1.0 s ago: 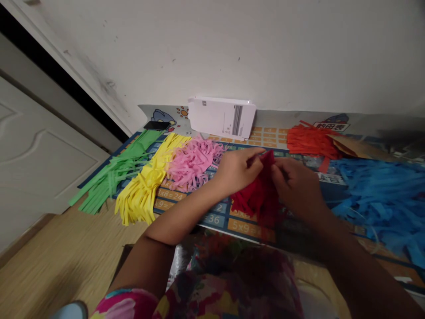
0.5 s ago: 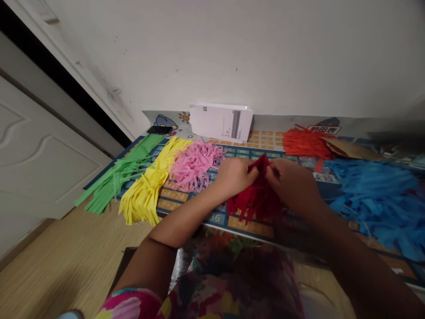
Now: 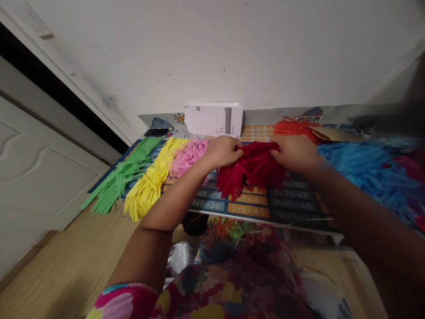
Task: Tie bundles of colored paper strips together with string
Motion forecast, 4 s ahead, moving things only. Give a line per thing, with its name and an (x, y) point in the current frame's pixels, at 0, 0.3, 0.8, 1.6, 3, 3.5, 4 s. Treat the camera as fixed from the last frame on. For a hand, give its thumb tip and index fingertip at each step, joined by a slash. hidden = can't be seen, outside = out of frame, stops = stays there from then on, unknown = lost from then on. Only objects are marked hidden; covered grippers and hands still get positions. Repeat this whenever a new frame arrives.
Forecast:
red paper strip bundle: (252, 167) (263, 167) (257, 177) (246, 181) (243, 176) (242, 178) (247, 175)
left hand: (239, 150)/(240, 154) (238, 151)/(240, 154) (253, 156)/(255, 150) (248, 159)/(248, 168) (243, 157)/(234, 166) (233, 155)/(229, 168) (235, 155)/(228, 166)

